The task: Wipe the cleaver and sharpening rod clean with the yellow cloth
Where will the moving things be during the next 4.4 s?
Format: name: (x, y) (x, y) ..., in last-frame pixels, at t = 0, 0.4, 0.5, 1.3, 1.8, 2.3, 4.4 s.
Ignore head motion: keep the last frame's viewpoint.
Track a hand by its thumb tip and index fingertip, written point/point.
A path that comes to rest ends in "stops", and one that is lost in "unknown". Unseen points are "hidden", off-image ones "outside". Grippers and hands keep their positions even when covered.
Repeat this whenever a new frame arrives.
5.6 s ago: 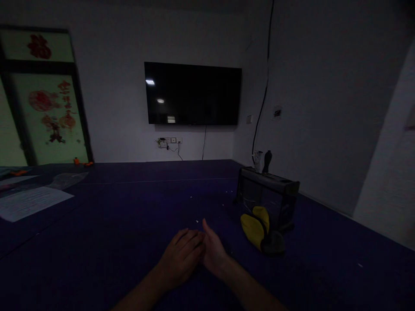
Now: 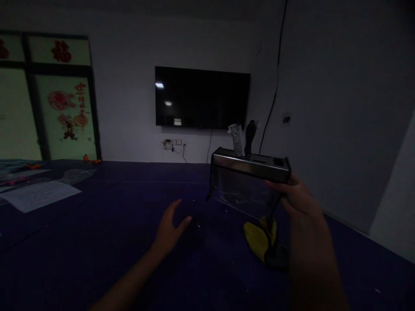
black knife rack: (248, 184) (202, 200) (197, 201) (159, 193) (145, 195) stops
steel cleaver with patterned handle: (237, 151) (196, 166) (189, 168) (158, 165) (144, 168) stops
left hand: (188, 216)/(182, 201) (180, 188)/(179, 177) (176, 190)/(176, 179) (152, 182)/(134, 176) (139, 185)/(120, 182) (140, 187)/(120, 185) (138, 183)/(107, 166)
right hand: (265, 182)/(275, 170) (220, 190)/(221, 179) (215, 193)/(217, 181) (208, 194)/(205, 188) (208, 193)/(210, 194) (212, 191)/(213, 192) unknown

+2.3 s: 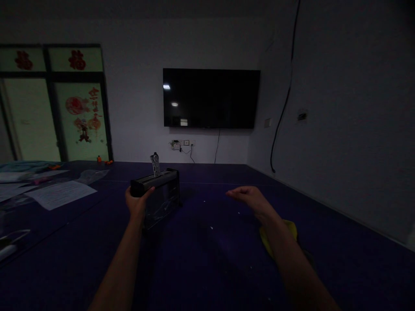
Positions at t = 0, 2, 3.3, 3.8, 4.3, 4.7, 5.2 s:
yellow cloth: (280, 238) hidden (212, 257) (203, 270) (208, 281) (207, 273) (209, 274)
left hand: (154, 188)/(134, 186) (153, 184)/(123, 168) (200, 212)/(195, 217) (200, 223)/(196, 223) (193, 205)/(193, 209) (159, 163)/(146, 161) (160, 167)/(156, 171)

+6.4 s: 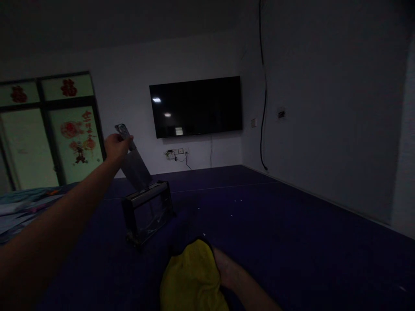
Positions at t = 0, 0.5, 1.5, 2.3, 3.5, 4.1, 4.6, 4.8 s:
yellow cloth: (192, 278) (191, 277) (207, 275) (206, 275) (207, 285) (206, 290) (200, 295) (199, 295)
steel cleaver with patterned handle: (133, 163) (180, 204) (205, 224) (186, 235) (188, 235) (183, 234) (186, 229) (190, 230)
left hand: (133, 139)/(129, 144) (156, 189)/(153, 193) (161, 220)/(172, 228) (184, 246)/(182, 266) (189, 250)/(184, 272) (186, 247)/(182, 267) (174, 241)/(184, 270) (171, 241)/(183, 273)
right hand: (195, 244)/(188, 255) (195, 248)/(195, 241) (212, 228)/(215, 232) (202, 244)/(201, 238) (207, 247)/(201, 240) (204, 263)/(190, 242) (200, 268)/(179, 245) (198, 267)/(177, 244)

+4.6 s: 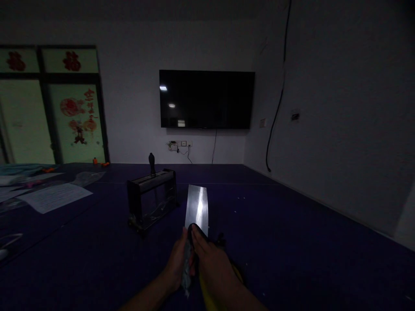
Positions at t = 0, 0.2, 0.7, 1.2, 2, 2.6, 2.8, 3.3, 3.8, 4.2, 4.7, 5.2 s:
yellow cloth: (209, 283) (208, 283) (207, 286) (211, 277) (210, 277) (211, 274) (213, 272) (214, 273) (215, 276) (215, 276) (217, 274) (219, 274)
steel cleaver with patterned handle: (196, 219) (200, 220) (201, 221) (192, 223) (203, 225) (202, 226) (201, 227) (200, 227) (206, 232) stops
left hand: (185, 229)/(193, 258) (181, 229)/(192, 261) (182, 229)/(194, 262) (177, 225)/(193, 245) (187, 229)/(198, 257) (187, 229)/(198, 257) (186, 229)/(197, 256) (186, 229)/(196, 256) (189, 232)/(199, 262) (192, 234)/(201, 265) (193, 234)/(201, 263) (191, 233)/(199, 261)
right hand: (209, 258)/(188, 234) (207, 257)/(187, 232) (204, 255)/(186, 232) (216, 254)/(195, 227) (216, 249)/(198, 223) (217, 243)/(202, 219) (222, 243)/(207, 218) (223, 241)/(211, 218) (222, 237)/(212, 216) (217, 238)/(205, 216) (223, 235)/(211, 213) (226, 234)/(217, 214)

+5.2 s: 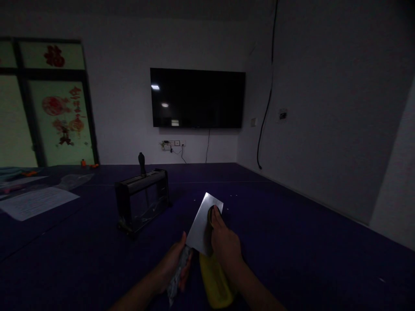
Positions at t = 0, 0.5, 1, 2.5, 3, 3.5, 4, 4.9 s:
yellow cloth: (213, 271) (214, 271) (216, 271) (222, 269) stops
right hand: (219, 231)/(211, 212) (221, 232)/(212, 211) (223, 231)/(214, 211) (226, 225)/(219, 207) stops

